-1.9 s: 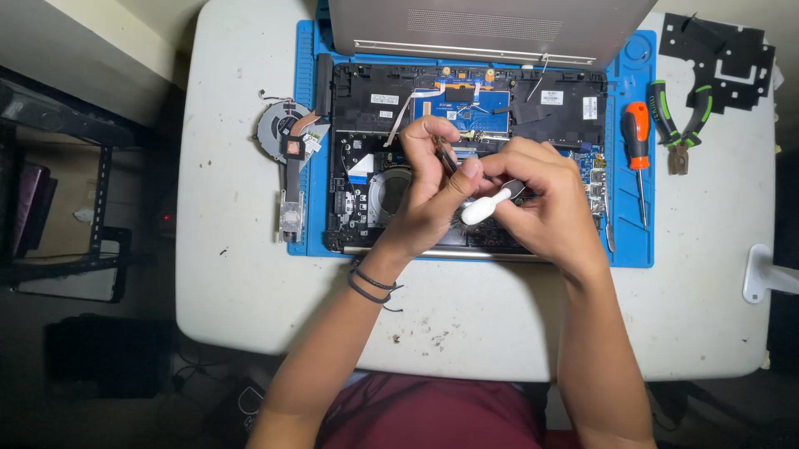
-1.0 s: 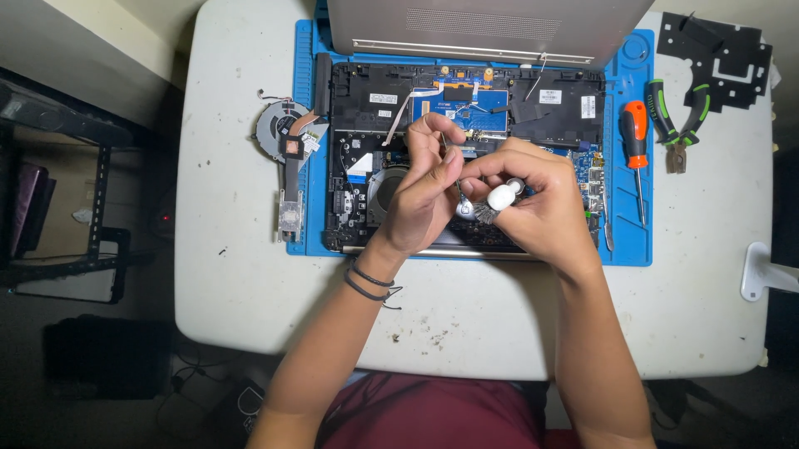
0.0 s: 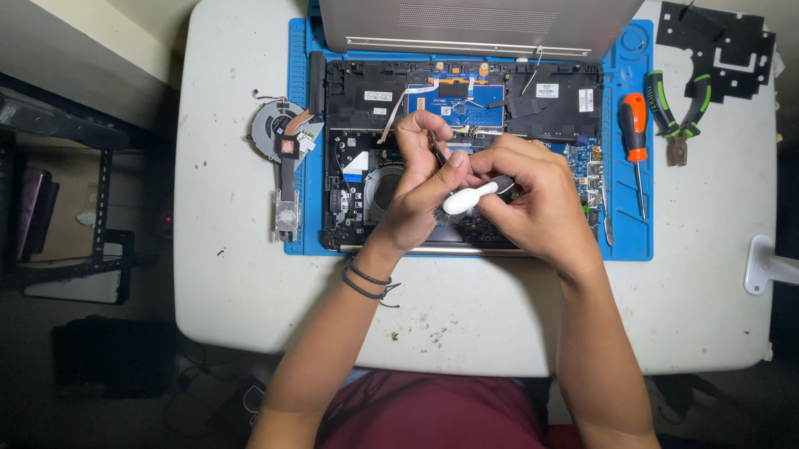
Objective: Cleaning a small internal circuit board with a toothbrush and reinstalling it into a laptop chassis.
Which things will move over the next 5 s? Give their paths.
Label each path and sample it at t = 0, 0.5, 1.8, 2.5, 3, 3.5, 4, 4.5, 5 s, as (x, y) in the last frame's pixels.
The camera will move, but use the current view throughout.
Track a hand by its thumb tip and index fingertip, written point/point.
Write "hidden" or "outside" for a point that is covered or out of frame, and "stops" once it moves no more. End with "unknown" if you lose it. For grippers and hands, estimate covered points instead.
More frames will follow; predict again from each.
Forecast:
white and black toothbrush: (493, 187) (489, 190) (453, 210) (455, 226) (452, 228) (445, 231) stops
left hand: (458, 154)/(436, 127) (461, 155)/(431, 127) (433, 143)/(433, 101) (429, 138)/(434, 107) (431, 138)/(432, 107) (430, 139)/(425, 106) stops
right hand: (469, 185)/(464, 181) (463, 177)/(462, 182) (444, 171)/(447, 173) (444, 178)/(441, 175) (443, 179)/(442, 175) (440, 177)/(437, 170) (434, 183)/(433, 171) (440, 178)/(436, 175) (439, 176)/(433, 172)

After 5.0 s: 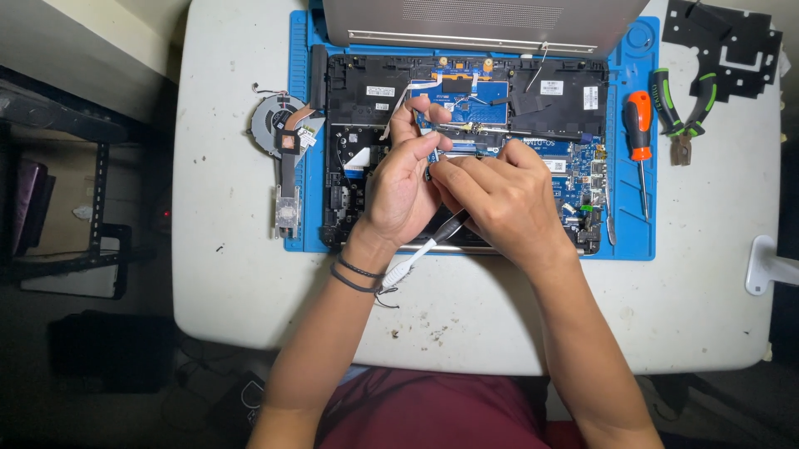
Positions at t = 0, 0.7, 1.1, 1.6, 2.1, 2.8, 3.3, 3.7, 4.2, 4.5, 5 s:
white and black toothbrush: (447, 229) (454, 228) (456, 227) (439, 230) (456, 226) (442, 230) (439, 230) (446, 229) (455, 228) (461, 221) (495, 150)
small blue circuit board: (432, 147) (432, 149) (432, 150) (430, 146) (430, 146) (429, 148) (430, 147) (430, 147) (430, 148) (429, 147) (410, 136)
left hand: (432, 136)/(425, 102) (429, 134)/(426, 102) (430, 137)/(428, 104) (433, 136)/(424, 104) (426, 135)/(426, 102) (429, 136)/(425, 107) (426, 135)/(420, 107) (428, 137)/(422, 107) (426, 139)/(424, 107) (424, 136)/(423, 106) (392, 121)/(390, 100)
right hand: (443, 173)/(436, 169) (438, 180)/(438, 174) (444, 177)/(438, 176) (441, 179)/(436, 171) (444, 176)/(438, 174) (451, 176)/(435, 173) (446, 179)/(434, 173) (442, 179)/(436, 177) (436, 182)/(435, 178) (445, 173)/(442, 174) (487, 159)/(493, 150)

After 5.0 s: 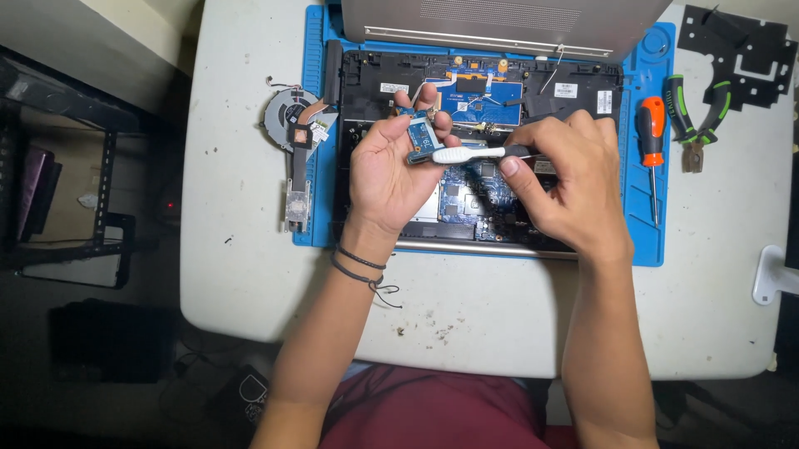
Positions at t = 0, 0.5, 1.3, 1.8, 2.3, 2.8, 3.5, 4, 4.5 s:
white and black toothbrush: (509, 151) (508, 144) (514, 142) (496, 155) (526, 134) (521, 139) (512, 149) (511, 138) (536, 123)
small blue circuit board: (422, 135) (427, 138) (426, 137) (429, 141) (428, 139) (457, 143) (453, 148) stops
left hand: (405, 119)/(404, 98) (412, 124)/(412, 99) (414, 120)/(408, 103) (418, 122)/(410, 105) (414, 120)/(410, 102) (434, 110)/(471, 83) (439, 116)/(476, 84) (438, 118)/(477, 90) (439, 120)/(477, 91)
right hand: (501, 160)/(507, 151) (505, 146)/(504, 143) (518, 139)/(523, 141) (499, 151)/(504, 149) (533, 129)/(537, 138) (523, 142)/(530, 135) (514, 149)/(515, 148) (521, 137)/(516, 136) (550, 121)/(545, 122)

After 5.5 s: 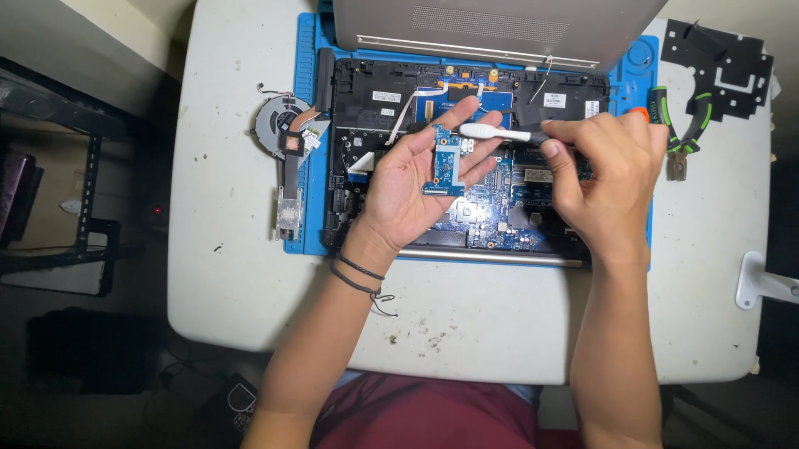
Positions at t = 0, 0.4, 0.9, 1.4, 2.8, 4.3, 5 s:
white and black toothbrush: (537, 138) (520, 154) (526, 146) (524, 137) (503, 170) (519, 171) (492, 172)
right hand: (552, 136)/(546, 138) (531, 151)/(524, 153) (539, 142)/(537, 149) (538, 136)/(535, 137) (511, 168)/(515, 171) (528, 171)/(528, 170) (465, 182)/(489, 198)

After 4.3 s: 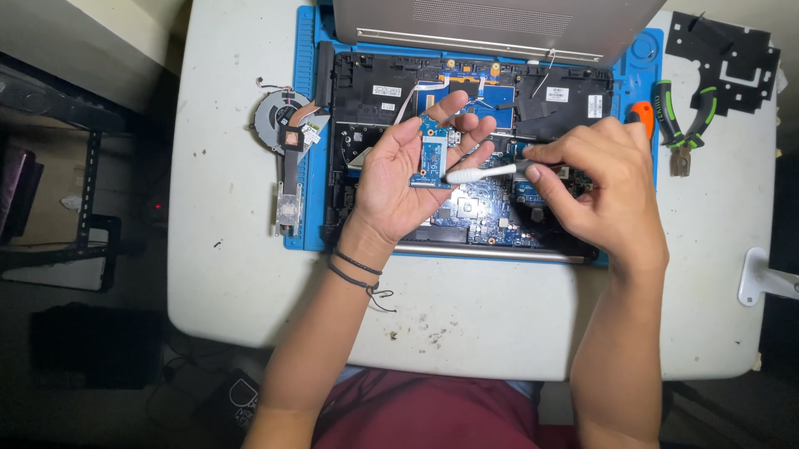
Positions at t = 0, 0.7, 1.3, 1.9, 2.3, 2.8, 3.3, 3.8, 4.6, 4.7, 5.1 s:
white and black toothbrush: (522, 167) (495, 168) (500, 180) (508, 175) (515, 142) (524, 138) (532, 142) (549, 132) (513, 145) (516, 144) (526, 139)
small blue circuit board: (434, 152) (452, 159) (468, 143) (442, 140) (442, 147) (450, 154) (453, 155) (448, 151) (442, 170) stops
left hand: (422, 122)/(463, 100) (441, 124)/(478, 97) (456, 136)/(471, 96) (421, 118)/(473, 92) (422, 116)/(483, 97) (446, 135)/(456, 130) (454, 144)/(463, 133) (449, 137)/(469, 127) (417, 107)/(504, 101) (414, 107)/(506, 104) (420, 108)/(512, 112)
right hand: (531, 167)/(531, 166) (467, 178)/(491, 194) (479, 166)/(481, 170) (480, 183)/(470, 150) (532, 140)/(528, 148) (542, 135)/(536, 146) (551, 134)/(548, 154) (570, 129)/(566, 142) (530, 138)/(528, 153) (535, 137)/(533, 153) (547, 133)/(543, 147)

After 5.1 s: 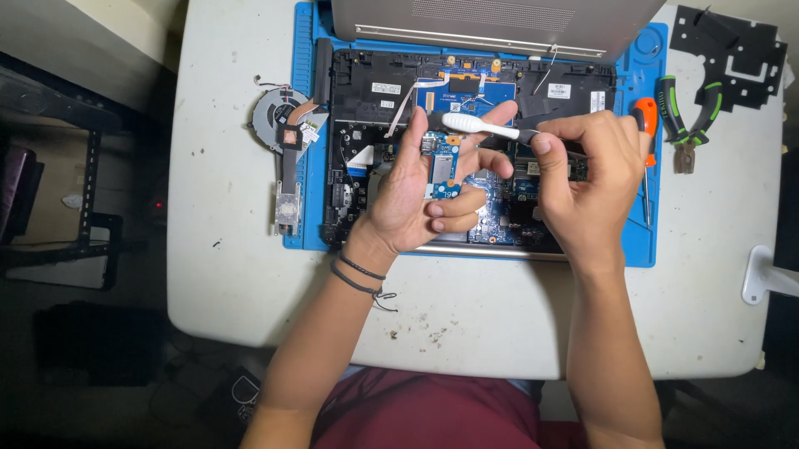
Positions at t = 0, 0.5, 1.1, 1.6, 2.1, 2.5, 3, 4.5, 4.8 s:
white and black toothbrush: (526, 136) (517, 140) (516, 154) (529, 146) (513, 151) (514, 175) (499, 177) (523, 147) (531, 144)
small blue circuit board: (443, 166) (441, 166) (442, 169) (440, 169) (440, 168) (426, 161) (430, 161) (448, 167) (444, 174)
left hand: (418, 106)/(512, 108) (407, 104)/(513, 115) (429, 109)/(504, 104) (422, 106)/(510, 109) (424, 106)/(503, 108) (411, 100)/(493, 114) (410, 98)/(441, 135) (429, 108)/(500, 112) (427, 110)/(504, 123)
right hand: (547, 130)/(543, 144) (539, 134)/(534, 152) (536, 140)/(536, 162) (548, 136)/(548, 154) (534, 140)/(532, 155) (527, 163)/(534, 179) (511, 167)/(522, 178) (541, 136)/(543, 152) (550, 134)/(554, 151)

